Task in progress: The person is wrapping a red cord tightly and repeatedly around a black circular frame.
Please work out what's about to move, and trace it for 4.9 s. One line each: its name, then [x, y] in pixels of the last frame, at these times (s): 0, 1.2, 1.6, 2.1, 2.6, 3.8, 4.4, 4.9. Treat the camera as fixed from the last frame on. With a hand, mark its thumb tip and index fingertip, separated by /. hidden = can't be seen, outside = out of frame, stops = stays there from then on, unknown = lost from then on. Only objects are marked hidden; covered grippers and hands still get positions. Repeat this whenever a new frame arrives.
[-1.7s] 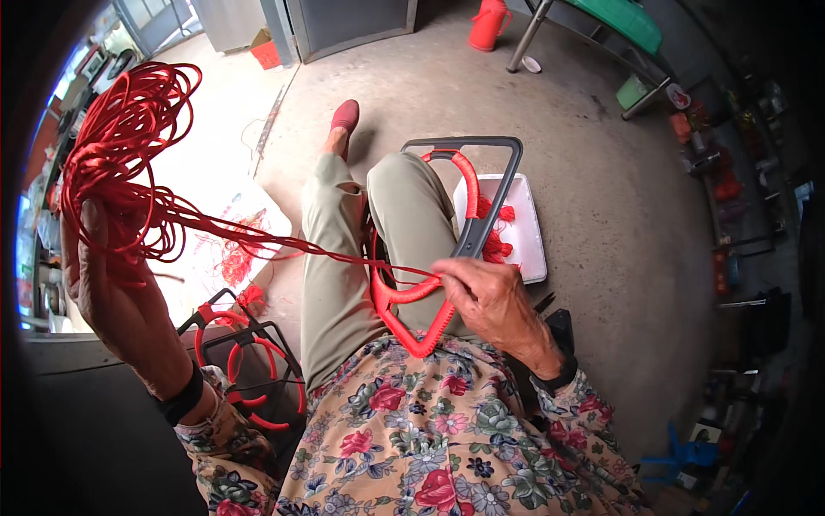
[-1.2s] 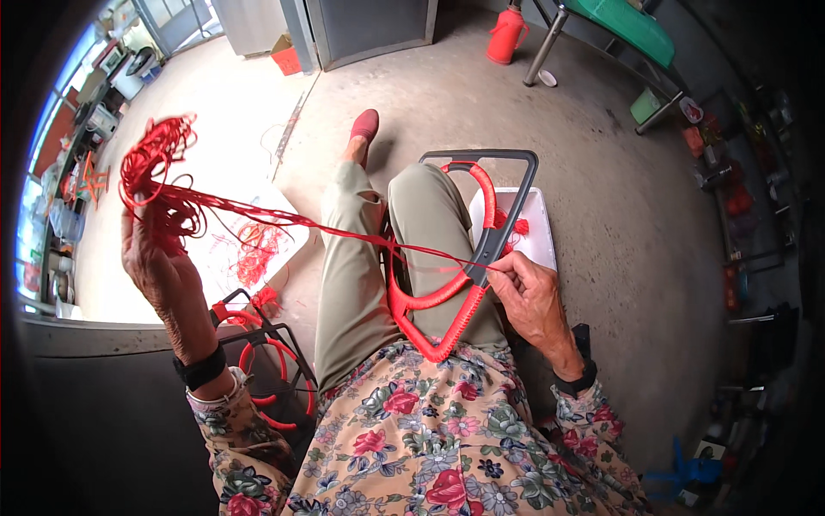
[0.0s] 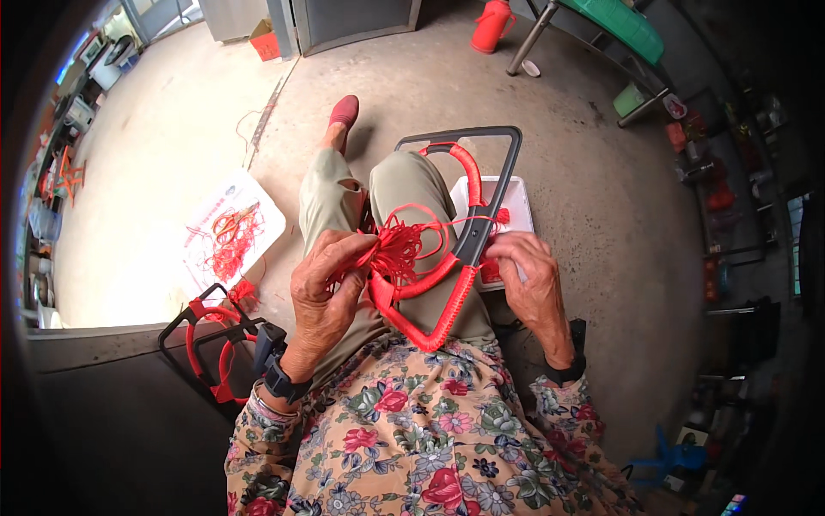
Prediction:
black frame with red-wrapped ring: [474, 235] [477, 226] [492, 244] [490, 241] [493, 259] [485, 258] stops
bundle of red cord: [391, 249] [425, 269] [443, 295] [539, 267] [538, 260] [613, 319] [529, 314] [562, 340]
left hand: [362, 271]/[371, 239] [442, 312]/[456, 278] [444, 332]/[462, 302] [474, 298]/[480, 293] [474, 310]/[481, 302] [459, 287]/[468, 305] [455, 293]/[463, 311] [459, 301]/[463, 309]
right hand: [506, 259]/[495, 252] [458, 325]/[454, 306] [467, 319]/[466, 309] [561, 280]/[549, 263] [577, 261]/[547, 258] [605, 309]/[603, 298] [527, 309]/[531, 281] [572, 345]/[589, 314]

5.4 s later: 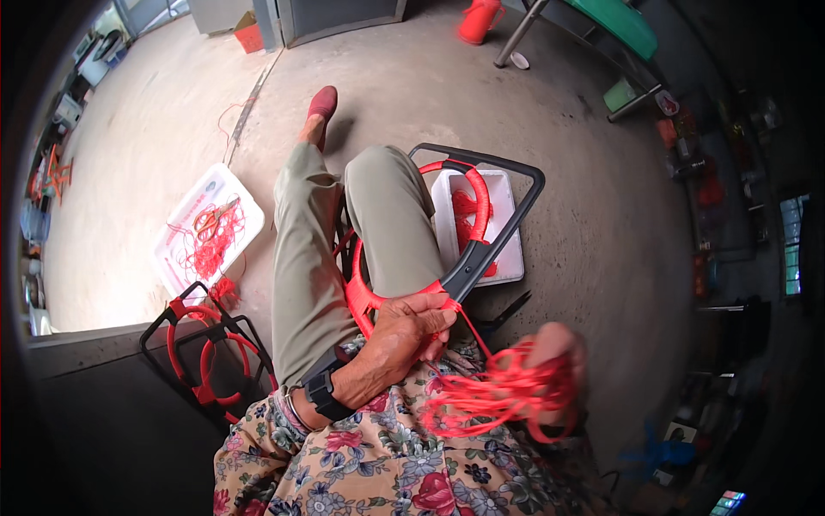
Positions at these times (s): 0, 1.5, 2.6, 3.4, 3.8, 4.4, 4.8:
black frame with red-wrapped ring: [469, 266] [386, 219] [423, 182] [471, 247] [473, 269] stops
bundle of red cord: [513, 390] [441, 204] [373, 231] [607, 240] [590, 259] [535, 291] [525, 294]
left hand: [450, 314]/[455, 305] [371, 278]/[398, 274] [399, 288]/[407, 280] [463, 300]/[469, 285] [438, 339]/[457, 323] [449, 274]/[446, 280] [439, 270]/[441, 275]
right hand: [529, 400]/[519, 369] [424, 229]/[422, 190] [361, 281]/[348, 228] [592, 259]/[598, 238] [590, 245]/[593, 235] [538, 303]/[539, 272] [528, 309]/[535, 271]

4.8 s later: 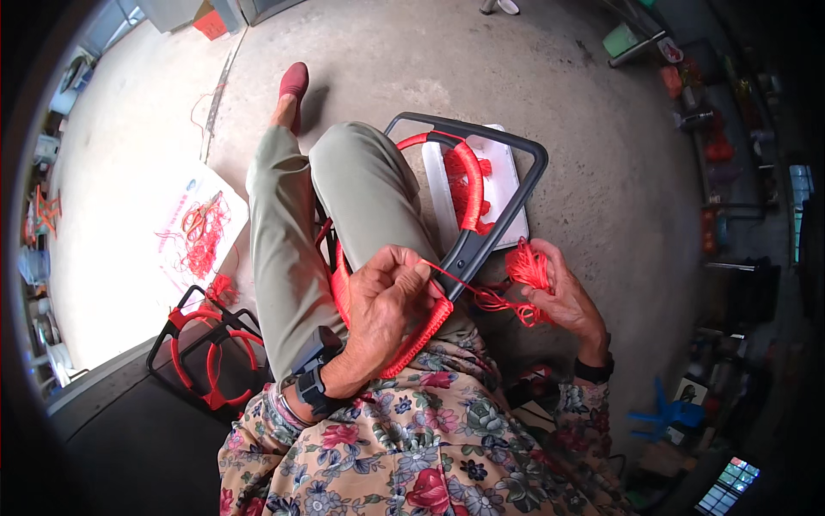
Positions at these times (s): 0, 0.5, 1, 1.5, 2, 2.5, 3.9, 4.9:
black frame with red-wrapped ring: [467, 255] [438, 224] [414, 210] [368, 193] [349, 198] [325, 198] [351, 210] [386, 224]
bundle of red cord: [526, 271] [475, 268] [443, 253] [403, 231] [389, 231] [365, 227] [412, 313] [412, 332]
left hand: [422, 264]/[425, 269] [376, 234]/[381, 242] [351, 226]/[360, 235] [315, 218]/[324, 226] [352, 283]/[329, 249] [348, 290]/[328, 262] [335, 271]/[358, 273] [365, 282]/[386, 280]
right hand: [530, 288]/[537, 244] [473, 259]/[466, 227] [414, 254]/[422, 203] [376, 241]/[383, 179] [367, 239]/[363, 192] [342, 258]/[345, 191] [423, 351]/[411, 301] [403, 263]/[407, 254]

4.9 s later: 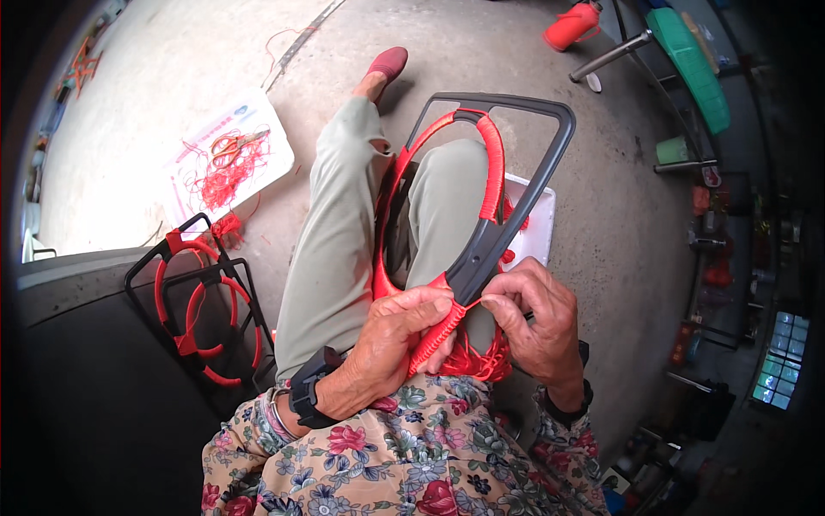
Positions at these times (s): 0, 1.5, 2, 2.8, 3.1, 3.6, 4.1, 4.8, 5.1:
black frame with red-wrapped ring: [480, 255] [456, 242] [381, 212] [373, 216] [362, 211] [323, 201] [347, 197] [475, 231] [498, 243]
bundle of red cord: [474, 360] [456, 357] [455, 369] [462, 365] [457, 356] [470, 355] [466, 354] [534, 300] [512, 300]
left hand: [441, 299]/[456, 303] [427, 313]/[433, 293] [370, 329]/[370, 295] [366, 325]/[359, 288] [362, 316]/[357, 276] [331, 305]/[322, 265] [348, 299]/[334, 249] [449, 286]/[454, 275] [470, 291]/[473, 280]
right hand: [487, 297]/[497, 291] [446, 306]/[446, 292] [393, 290]/[397, 283] [391, 288]/[394, 275] [380, 268]/[378, 264] [356, 267]/[361, 251] [451, 346]/[458, 321] [547, 301]/[529, 271] [508, 296]/[505, 292]

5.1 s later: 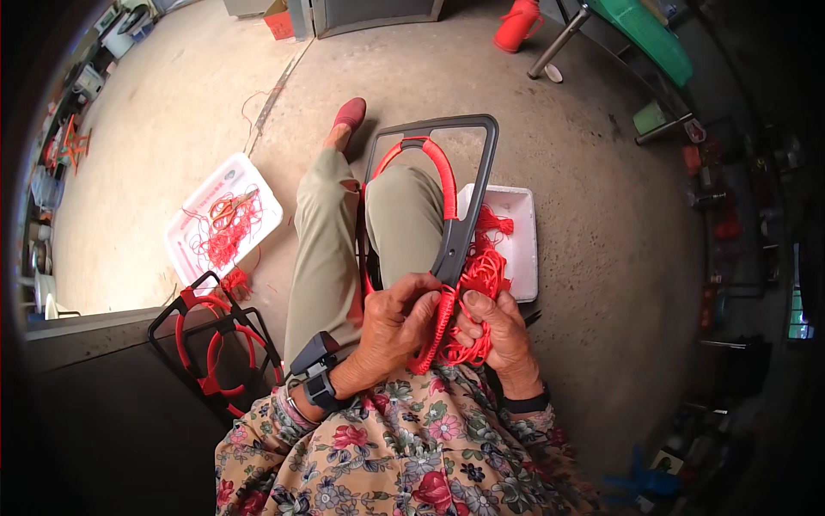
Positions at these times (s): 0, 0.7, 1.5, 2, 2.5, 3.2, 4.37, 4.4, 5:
black frame with red-wrapped ring: [454, 248] [453, 252] [435, 243] [433, 237] [426, 239] [431, 238] [453, 255] stops
bundle of red cord: [477, 297] [490, 296] [509, 318] [448, 321] [434, 327] [419, 324] [630, 285] [625, 285] [470, 298]
left hand: [436, 296]/[438, 286] [432, 295]/[430, 297] [404, 308]/[417, 299] [420, 312]/[412, 307] [398, 303]/[389, 292] [400, 291]/[407, 286] [435, 305]/[428, 310] [436, 304]/[429, 308] [416, 302]/[414, 302]
right hand: [471, 294]/[470, 291] [495, 289]/[483, 285] [535, 293]/[512, 284] [423, 358]/[431, 322] [475, 324]/[454, 307] [425, 290]/[444, 280] [647, 294]/[642, 279] [635, 292]/[629, 280] [463, 313]/[458, 314]

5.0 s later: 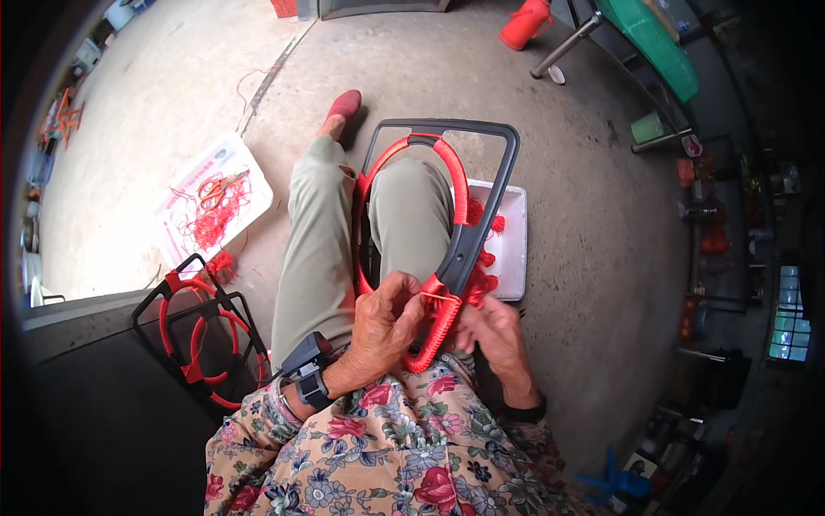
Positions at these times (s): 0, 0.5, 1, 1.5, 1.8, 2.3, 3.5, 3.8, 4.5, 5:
black frame with red-wrapped ring: [462, 254] [436, 246] [442, 249] [459, 255] [464, 252] [465, 253] [471, 243] [469, 248] [452, 246] [450, 248]
bundle of red cord: [472, 294] [427, 300] [415, 305] [415, 343] [663, 347] [620, 308] [640, 301] [525, 315] [428, 309] [417, 301]
left hand: [421, 295]/[418, 296] [405, 309]/[400, 309] [395, 302]/[401, 290] [415, 290]/[415, 290] [428, 314]/[427, 310] [436, 283]/[446, 272] [452, 243]/[456, 251] [442, 276]/[441, 278] [421, 317]/[422, 303] [400, 284]/[394, 292]
right hand: [465, 308]/[459, 309] [423, 325]/[409, 308] [470, 321]/[468, 311] [443, 357]/[439, 330] [681, 338]/[671, 332] [638, 302]/[628, 296] [655, 294]/[652, 289] [538, 334]/[535, 317] [433, 317]/[433, 299] [466, 289]/[473, 294]

